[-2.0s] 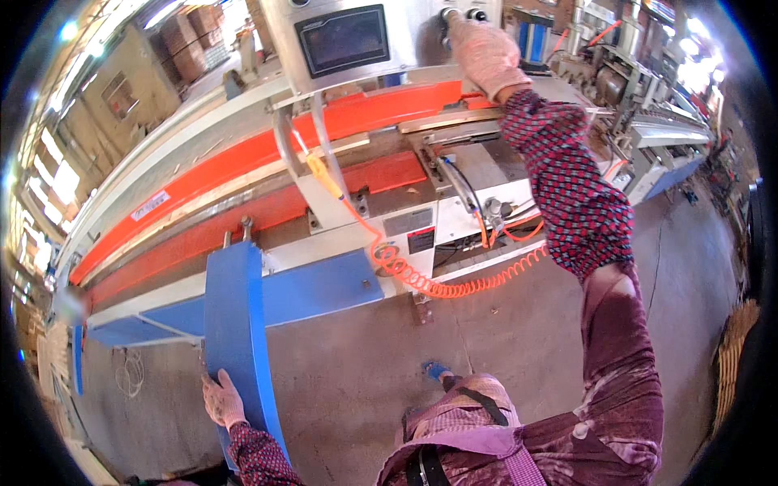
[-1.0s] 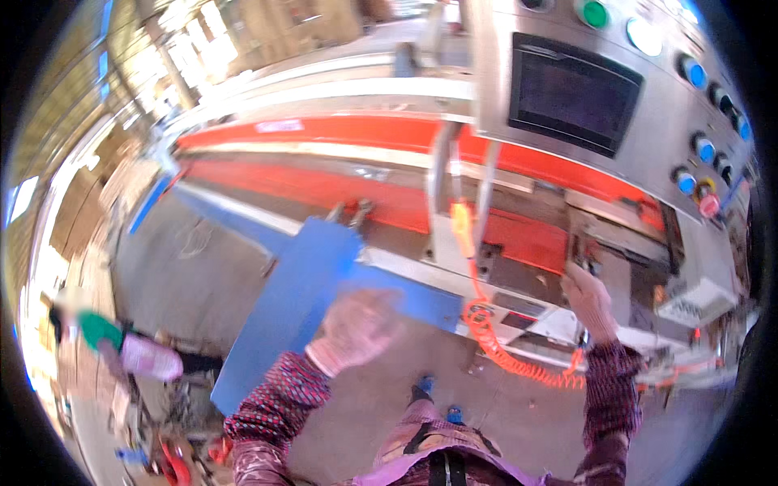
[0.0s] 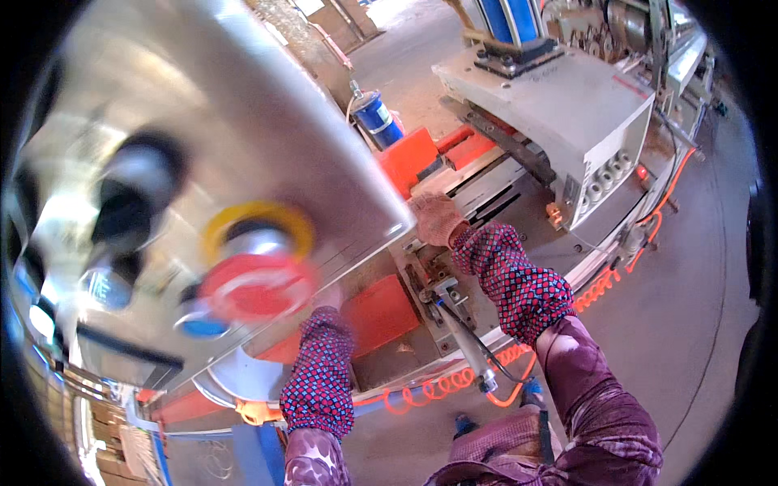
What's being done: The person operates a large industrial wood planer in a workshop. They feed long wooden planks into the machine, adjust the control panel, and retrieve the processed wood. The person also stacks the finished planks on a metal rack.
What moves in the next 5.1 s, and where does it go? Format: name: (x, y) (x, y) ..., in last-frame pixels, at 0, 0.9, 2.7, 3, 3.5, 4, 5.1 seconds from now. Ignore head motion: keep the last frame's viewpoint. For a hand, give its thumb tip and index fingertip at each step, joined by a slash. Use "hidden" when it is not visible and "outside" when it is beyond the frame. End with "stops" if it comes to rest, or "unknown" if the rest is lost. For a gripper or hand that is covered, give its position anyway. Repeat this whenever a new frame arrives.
left hand: (344, 280)/(321, 261) (365, 252)/(341, 238) (380, 261)/(360, 250) (430, 350)/(435, 342) (376, 461)/(362, 445) outside outside
right hand: (416, 220)/(414, 208) (408, 228)/(408, 209) (446, 241)/(445, 232) (500, 285)/(491, 276) (495, 364)/(485, 343) (290, 143)/(341, 85) (49, 228)/(57, 193)

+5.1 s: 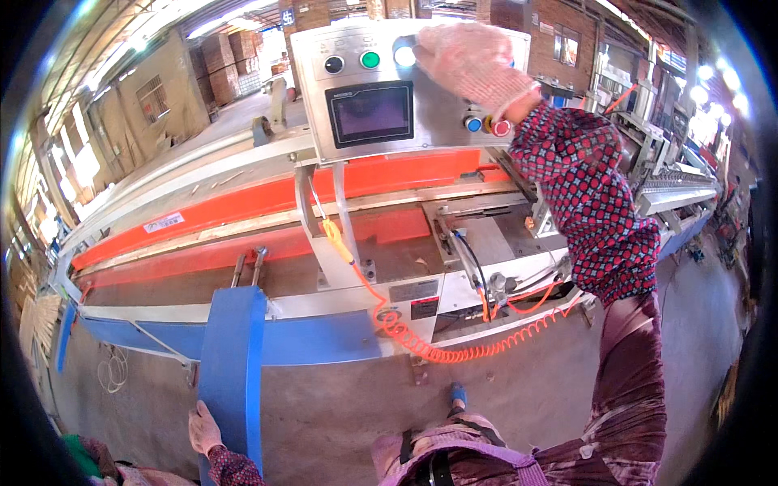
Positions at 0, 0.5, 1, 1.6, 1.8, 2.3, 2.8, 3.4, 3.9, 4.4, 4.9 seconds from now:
right hand: (425, 50)/(435, 48) (334, 67)/(347, 70) (408, 71)/(406, 52) (392, 88)/(383, 59) (386, 82)/(377, 56) (380, 77)/(377, 57) (391, 345)/(381, 330) (449, 424)/(451, 421) (449, 432)/(453, 433) stops

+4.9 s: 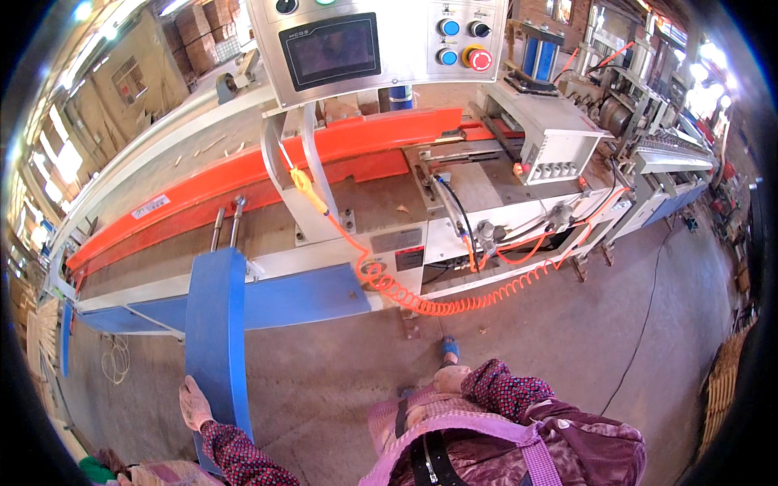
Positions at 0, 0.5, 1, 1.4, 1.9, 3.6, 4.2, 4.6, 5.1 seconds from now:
right hand: (439, 389)/(442, 389) (439, 389)/(443, 387) (440, 390)/(443, 388) (440, 390)/(443, 387) (439, 391)/(443, 388) (438, 401)/(439, 397) (386, 226)/(387, 207) (392, 247)/(387, 243) (373, 314)/(369, 305)

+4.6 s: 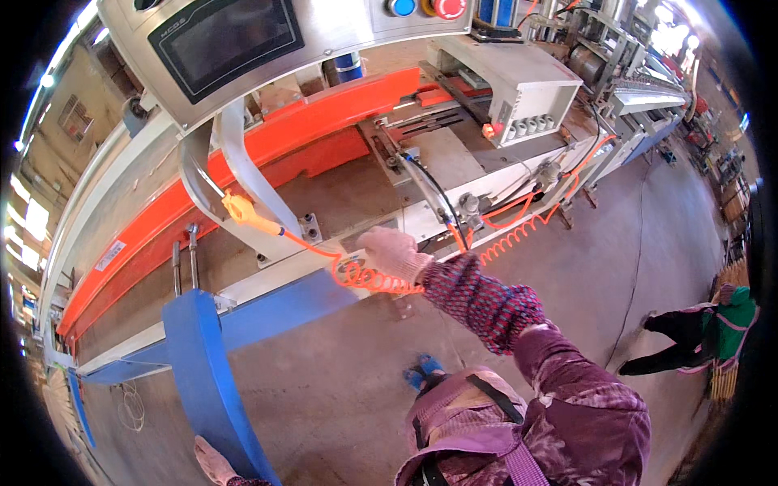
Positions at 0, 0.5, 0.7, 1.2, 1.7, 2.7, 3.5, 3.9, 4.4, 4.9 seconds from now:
left hand: (195, 436)/(195, 440) (202, 435)/(206, 440) (208, 423)/(208, 429) (255, 479)/(240, 470) outside outside outside outside outside outside
right hand: (367, 243)/(361, 240) (362, 325)/(355, 315) (369, 354)/(355, 342) (244, 430)/(230, 408) (194, 439)/(182, 421) (159, 473)/(160, 469) (135, 484)/(137, 482) (129, 484)/(131, 482) outside unknown

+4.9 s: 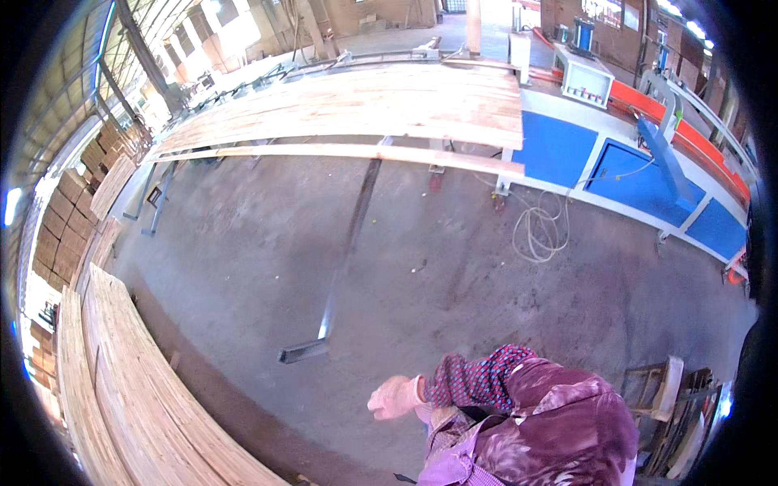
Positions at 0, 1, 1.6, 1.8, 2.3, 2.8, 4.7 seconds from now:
long wooden plank with dark knot: (328, 149) (328, 149) (328, 149) (328, 149) (328, 149) (221, 161) (232, 150)
left hand: (361, 460)/(366, 460) (230, 383)/(236, 385) (219, 325)/(219, 325) (216, 327)/(216, 329) (203, 207)/(202, 205) (215, 163)/(219, 158) (218, 153)/(221, 137)
right hand: (379, 414)/(382, 406) (227, 311)/(234, 307) (224, 244)/(231, 242) (230, 208)/(238, 204) (240, 165)/(244, 152) (242, 162)/(247, 156) (244, 136)/(246, 138)

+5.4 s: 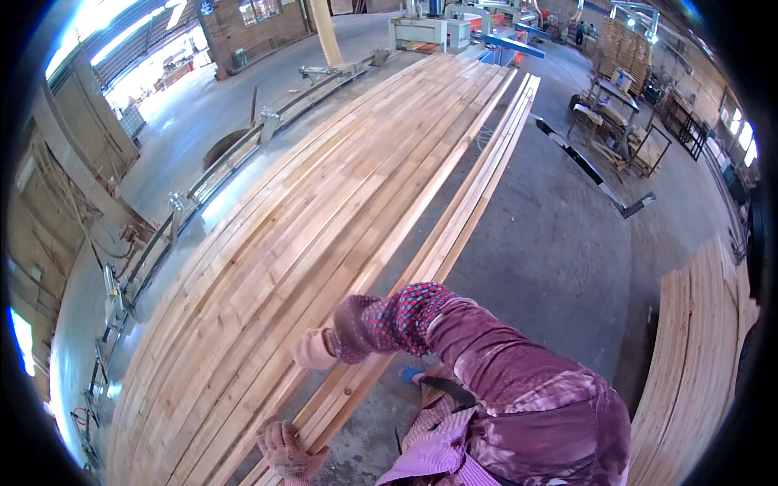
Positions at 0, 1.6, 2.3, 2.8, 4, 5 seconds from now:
long wooden plank with dark knot: (355, 395) (353, 401) (351, 403) (345, 413) (320, 454) (308, 465)
long wooden plank: (345, 388) (345, 395) (343, 397) (340, 405) (321, 440) (309, 448)
long wooden plank: (337, 380) (339, 389) (336, 391) (331, 399) (304, 438) (288, 450)
long wooden plank: (311, 352) (331, 383) (329, 386) (323, 393) (296, 431) (280, 443)
long wooden plank: (289, 340) (289, 340) (289, 340) (281, 357) (291, 411) (274, 430)
long wooden plank: hidden (271, 337) (271, 337) (271, 337) (271, 337) (263, 356)
left hand: (323, 448)/(288, 421) (322, 451)/(285, 419) (322, 450)/(287, 418) (325, 445)/(288, 417) (335, 443)/(298, 415) (278, 417)/(280, 412)
right hand: (312, 352)/(313, 343) (328, 408)/(337, 384) (323, 403)/(336, 382) (298, 316)/(292, 312) (321, 375)/(314, 375) (264, 341)/(255, 340)

